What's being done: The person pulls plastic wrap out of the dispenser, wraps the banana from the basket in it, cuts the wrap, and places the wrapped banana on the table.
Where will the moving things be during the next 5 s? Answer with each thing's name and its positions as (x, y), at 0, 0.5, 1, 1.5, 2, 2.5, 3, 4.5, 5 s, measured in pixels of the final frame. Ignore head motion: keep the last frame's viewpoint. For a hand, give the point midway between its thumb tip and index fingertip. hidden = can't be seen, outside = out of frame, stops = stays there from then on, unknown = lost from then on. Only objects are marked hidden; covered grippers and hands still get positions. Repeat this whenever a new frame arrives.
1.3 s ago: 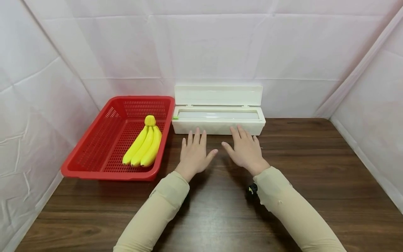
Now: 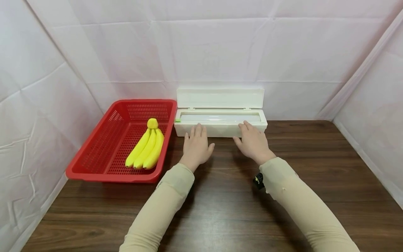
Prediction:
left hand: (211, 134) (208, 129) (207, 125) (206, 122) (203, 123) (199, 122) (199, 120) (201, 118) (201, 117)
right hand: (238, 130) (241, 123) (241, 123) (242, 122) (242, 123) (242, 122) (243, 120) (246, 118) (246, 117)

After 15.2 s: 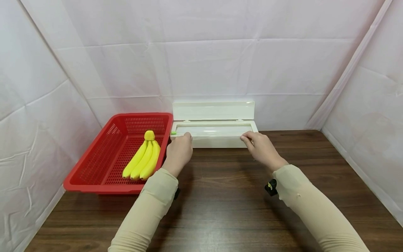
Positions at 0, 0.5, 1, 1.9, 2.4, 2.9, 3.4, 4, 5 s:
left hand: (193, 141) (192, 138) (192, 135) (192, 132) (193, 132) (193, 134) (193, 135) (193, 138) (194, 150)
right hand: (240, 138) (242, 135) (242, 134) (244, 131) (245, 131) (245, 132) (245, 134) (244, 139) (244, 146)

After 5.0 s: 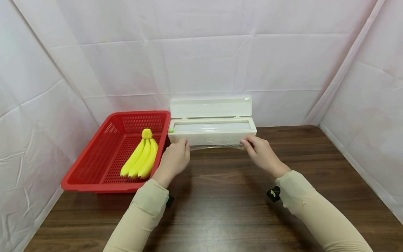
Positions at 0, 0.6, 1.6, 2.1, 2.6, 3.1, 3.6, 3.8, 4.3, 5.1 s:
clear plastic wrap: (213, 138) (213, 138) (213, 143) (213, 144) (213, 146) (213, 147) (212, 148) (213, 149) (213, 151) (213, 152)
left hand: (192, 147) (193, 151) (196, 158) (197, 161) (196, 164) (197, 166) (196, 168) (196, 169) (195, 173) (195, 177)
right hand: (242, 143) (241, 144) (241, 152) (240, 155) (240, 157) (241, 159) (241, 162) (240, 163) (240, 166) (240, 171)

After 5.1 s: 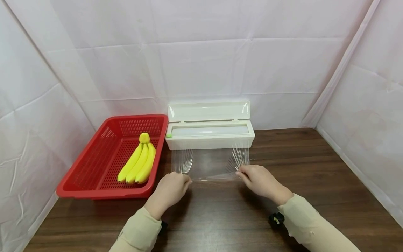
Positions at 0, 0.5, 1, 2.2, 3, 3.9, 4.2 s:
clear plastic wrap: (211, 156) (211, 157) (211, 159) (211, 162) (212, 164) (212, 167) (212, 168)
left hand: (193, 182) (193, 183) (193, 187) (193, 196) (193, 201) (193, 205) (193, 208)
right hand: (239, 175) (239, 178) (239, 181) (241, 188) (235, 192) (236, 197) (237, 200)

